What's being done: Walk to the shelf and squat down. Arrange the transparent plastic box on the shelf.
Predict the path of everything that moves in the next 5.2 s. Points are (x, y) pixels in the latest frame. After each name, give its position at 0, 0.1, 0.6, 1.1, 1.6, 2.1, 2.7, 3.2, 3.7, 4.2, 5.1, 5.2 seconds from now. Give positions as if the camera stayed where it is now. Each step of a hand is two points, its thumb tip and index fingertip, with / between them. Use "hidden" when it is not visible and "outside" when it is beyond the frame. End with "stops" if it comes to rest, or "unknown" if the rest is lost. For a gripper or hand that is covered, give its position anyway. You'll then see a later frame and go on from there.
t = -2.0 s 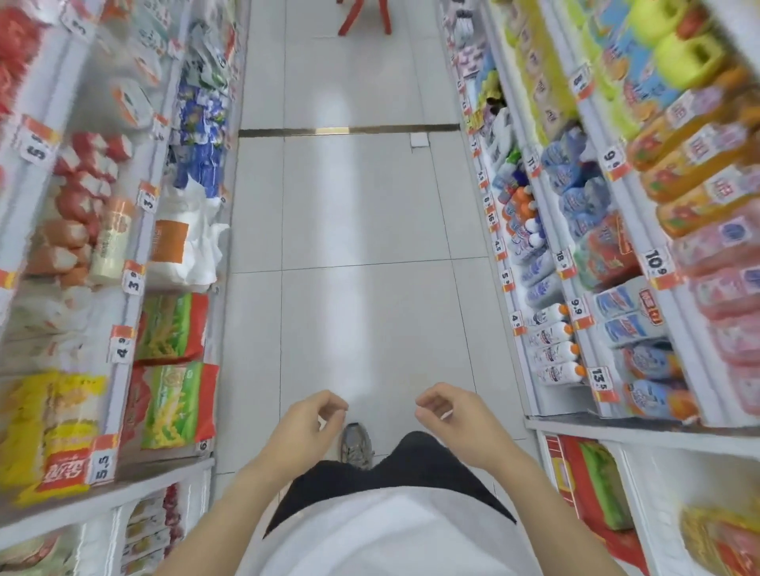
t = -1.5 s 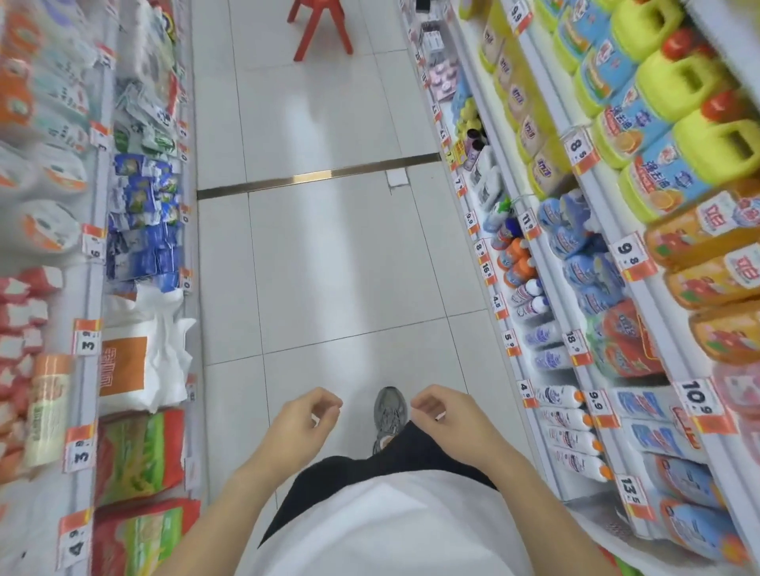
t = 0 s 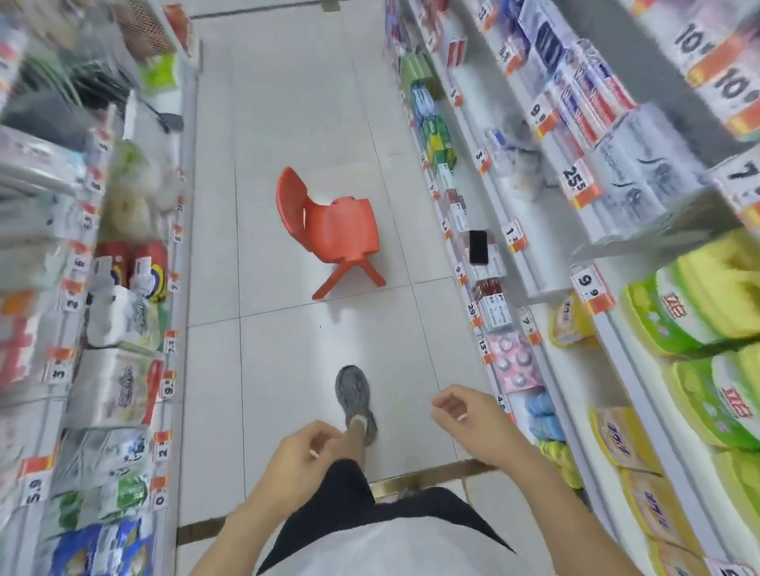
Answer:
clear floss box with red-blue label: hidden hidden hidden hidden hidden hidden (498, 135) (495, 136) (501, 115) (505, 118) (534, 214) (537, 223)
clear floss box with red-blue label: hidden hidden hidden hidden hidden hidden (517, 138) (517, 138) (521, 144) (526, 143) (548, 228) (547, 241)
left hand: (345, 437)/(346, 449) (338, 382)/(340, 389) (366, 178)/(369, 180) (427, 85)/(430, 87) (459, 51)/(459, 53) (472, 87)/(473, 88) (480, 144)/(496, 138) (483, 144)/(497, 134) (497, 108)/(501, 108) (498, 112)/(502, 112) (535, 201)/(537, 204) (539, 212)/(536, 215)
right hand: (434, 415)/(434, 412) (421, 362)/(420, 360) (418, 194)/(420, 203) (469, 102)/(467, 104) (472, 65)/(473, 68) (471, 109)/(469, 112) (462, 168)/(463, 165) (498, 146)/(506, 140) (507, 147)/(526, 146) (509, 150)/(513, 142) (533, 214)/(537, 208) (536, 220)/(542, 215)

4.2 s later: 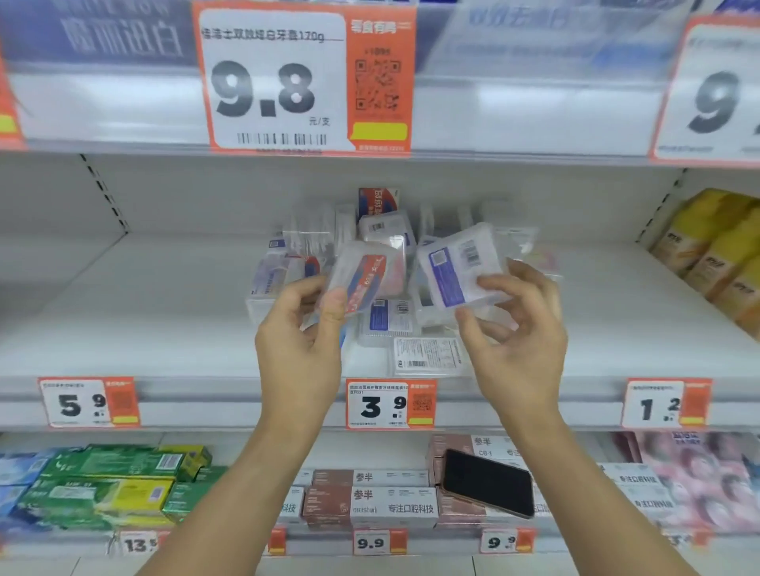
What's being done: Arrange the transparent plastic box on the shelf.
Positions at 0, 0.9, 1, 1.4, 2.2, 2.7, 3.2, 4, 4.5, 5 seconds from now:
clear floss box with red-blue label: (362, 279) (630, 331) (644, 333) (656, 342) stops
clear floss box with red-blue label: (463, 268) (674, 317) (686, 331) (705, 320) stops
clear floss box with blue-green label: hidden (454, 300) (454, 300) (454, 300) (391, 295) (386, 310) (348, 317) stops
clear floss box with pink-yellow label: (519, 337) (519, 337) (519, 337) (519, 331) (520, 321) (464, 313) (440, 314) stops
wrapped multipack of clear boxes: (274, 285) (274, 285) (274, 285) (274, 285) (274, 285) (274, 285) (278, 287) (183, 308) (195, 321) (117, 332)
clear floss box with red-blue label: hidden (309, 268) (309, 268) (309, 268) (309, 268) (309, 268) (309, 268) (283, 272) (246, 270) (233, 264)
left hand: (337, 287)/(335, 279) (629, 312)/(597, 316) (646, 317)/(616, 328) (613, 320)/(596, 308) (408, 319)/(385, 281) (400, 328)/(371, 286) (305, 296)/(265, 257) (186, 308)/(159, 276) (166, 332)/(153, 291) (171, 266)/(171, 270)
right hand: (460, 313)/(477, 287) (695, 329)/(687, 312) (689, 330)/(681, 312) (666, 337)/(660, 318) (493, 340)/(501, 294) (437, 339)/(447, 296) (415, 343)/(430, 279) (268, 296)/(273, 272) (230, 273)/(227, 271) (221, 292)/(211, 270)

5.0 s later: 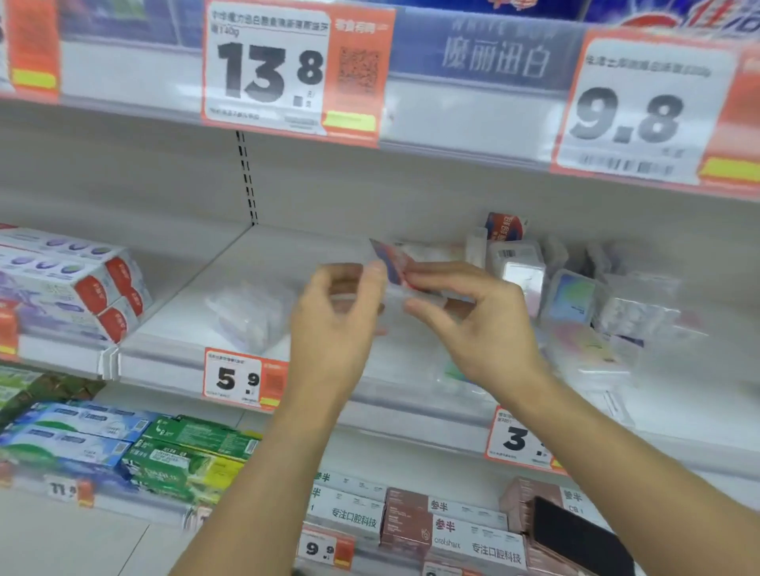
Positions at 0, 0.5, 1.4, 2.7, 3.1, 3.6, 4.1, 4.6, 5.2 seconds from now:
clear floss box with red-blue label: (398, 271) (611, 333) outside stops
wrapped multipack of clear boxes: (635, 305) (635, 305) (635, 305) (557, 290) (543, 291) (619, 304) (667, 338) (584, 311) (319, 306)
clear floss box with red-blue label: hidden hidden hidden hidden (633, 325) (708, 334) outside outside hidden
left hand: (377, 267)/(367, 269) (641, 329)/(626, 311) (625, 344)/(604, 331) (622, 302)/(566, 236) (605, 320)/(561, 244) (707, 340)/(646, 260) outside/(714, 294) (605, 313)/(603, 279) (288, 314)/(270, 294)
right hand: (407, 297)/(403, 276) (680, 340)/(691, 318) (637, 369)/(640, 335) (629, 314)/(638, 277) (636, 319)/(647, 302) (686, 338)/(723, 323) outside (667, 306)/(636, 283) (297, 313)/(329, 273)

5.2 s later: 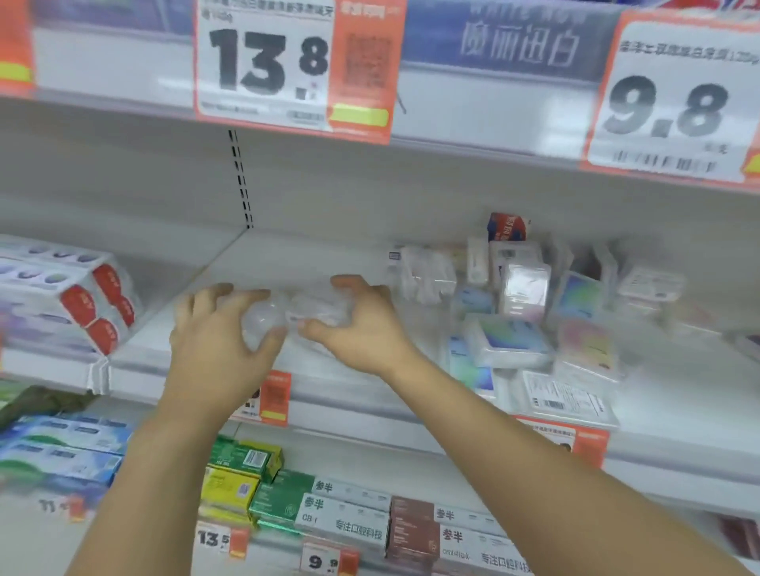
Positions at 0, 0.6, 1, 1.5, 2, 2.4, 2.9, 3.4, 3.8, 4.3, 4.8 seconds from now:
clear floss box with pink-yellow label: (587, 350) (587, 350) (587, 350) (587, 350) (587, 350) (587, 350) (587, 350) (587, 350) (587, 350) (591, 342) (596, 332)
wrapped multipack of clear boxes: (259, 321) (196, 323) (196, 323) (196, 323) (196, 323) (196, 323) (196, 323) (196, 323) (196, 323) hidden hidden
wrapped multipack of clear boxes: (318, 311) (274, 329) stops
wrapped multipack of clear boxes: (426, 273) (418, 263) (384, 282) (432, 295) (450, 282) (437, 281) (382, 252) (317, 283) stops
clear floss box with red-blue label: (515, 252) (515, 252) (515, 252) (515, 252) (515, 252) (510, 264) (505, 265) (512, 251) (517, 239) (677, 315) outside
left hand: (288, 322)/(267, 301) (345, 296)/(346, 281) (409, 303)/(362, 229) (462, 322)/(431, 247) (479, 316)/(451, 244) (465, 329)/(436, 250) (364, 305)/(320, 244) (337, 318)/(297, 287) (460, 294)/(456, 274) (647, 315)/(602, 267) (686, 351)/(682, 313)
right hand: (296, 321)/(329, 277) (392, 295)/(407, 251) (387, 248)/(379, 269) (521, 299)/(524, 261) (528, 278)/(535, 264) (505, 273)/(508, 248) (372, 263)/(396, 218) (441, 236)/(432, 225) (505, 254)/(522, 232) (617, 365)/(608, 290) outside

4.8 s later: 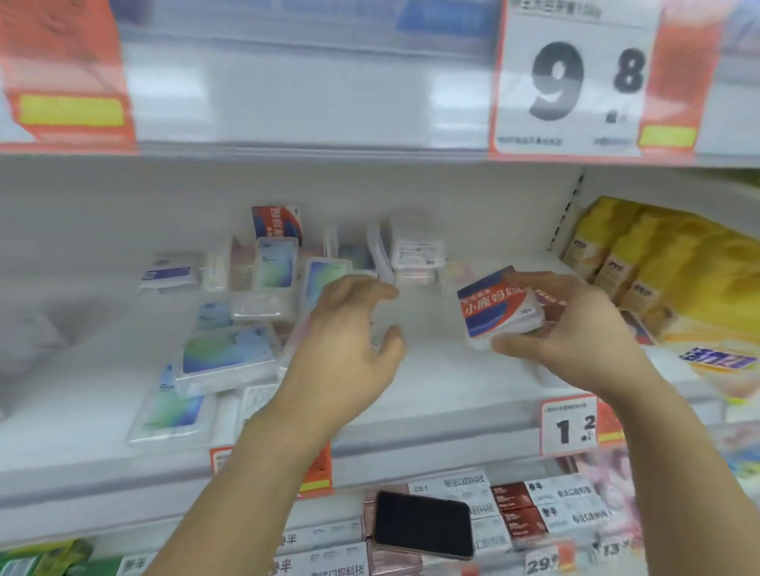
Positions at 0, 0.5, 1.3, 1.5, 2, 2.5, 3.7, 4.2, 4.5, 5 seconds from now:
clear floss box with pink-yellow label: (332, 321) (344, 308) (354, 334) (350, 337) (339, 345) stops
clear floss box with red-blue label: (500, 306) (543, 318) (505, 311) (505, 311) (505, 311) hidden hidden hidden hidden hidden
clear floss box with red-blue label: (379, 251) (379, 251) (375, 244) (356, 230) (268, 270) (271, 275) (519, 312) (505, 300) stops
clear floss box with red-blue label: (330, 241) (330, 241) (330, 241) (332, 239) (336, 233) (361, 217) (601, 303) hidden hidden hidden
wrapped multipack of clear boxes: (417, 242) (417, 242) (417, 242) (417, 242) (417, 242) (417, 242) (417, 242) (450, 257) (409, 254) (378, 251)
clear floss box with pink-yellow label: (459, 278) (459, 278) (459, 278) (459, 278) (459, 278) (459, 278) (459, 278) (458, 270) (457, 265) (424, 302)
left hand: (395, 324)/(394, 284) (369, 317)/(357, 275) (378, 338)/(372, 297) (359, 287)/(353, 270) (253, 274)/(263, 258) (259, 272)/(262, 255) (521, 296)/(502, 300) (469, 271)/(471, 245) (399, 258)/(420, 226) (389, 273)/(393, 213)
right hand: (494, 344)/(499, 282) (558, 293)/(551, 271) (375, 251)/(367, 226) (367, 235)/(366, 203) (335, 232)/(330, 206) (378, 228)/(375, 181) (590, 335)/(608, 298) (566, 275)/(569, 255) (450, 287)/(454, 241) (392, 308)/(392, 268)

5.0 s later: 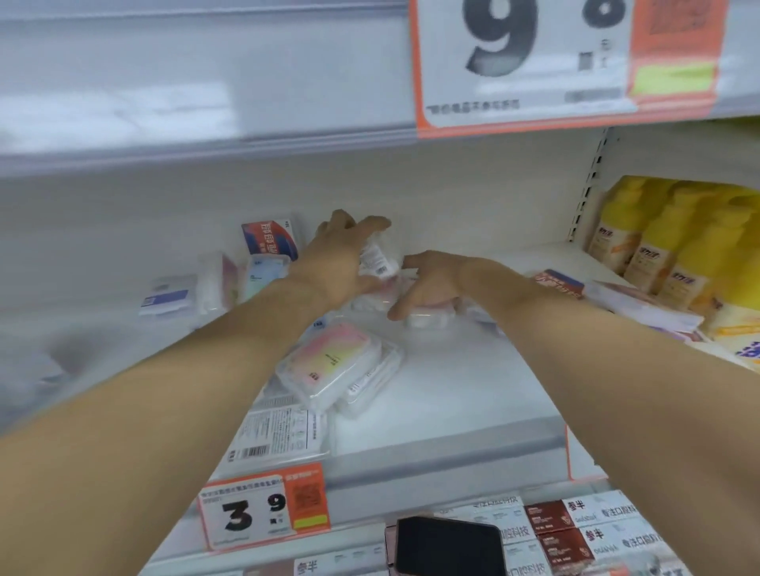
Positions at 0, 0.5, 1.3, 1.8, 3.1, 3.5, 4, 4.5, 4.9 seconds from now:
clear floss box with blue-green label: (213, 385) (213, 385) hidden hidden (157, 365) (180, 353) hidden hidden hidden
wrapped multipack of clear boxes: (376, 258) (281, 250) (7, 364) outside outside stops
clear floss box with pink-yellow label: (427, 309) (399, 319) hidden hidden (339, 312) (280, 336) (359, 293) (378, 309) (294, 328)
clear floss box with red-blue label: hidden hidden hidden hidden (308, 370) (308, 370) (308, 370) (284, 370) (227, 343)
left hand: (387, 281)/(388, 217) (266, 239)/(237, 210) outside outside (168, 385)/(141, 343) (204, 383)/(163, 346) (273, 349)/(279, 330) (298, 372)/(290, 323) (188, 302)/(172, 315)
right hand: (393, 319)/(392, 275) (366, 240)/(370, 239) outside/(24, 329) outside (312, 317)/(313, 292) (275, 367)/(294, 313) (354, 316)/(389, 289) (362, 333)/(398, 280) (297, 360)/(326, 285)

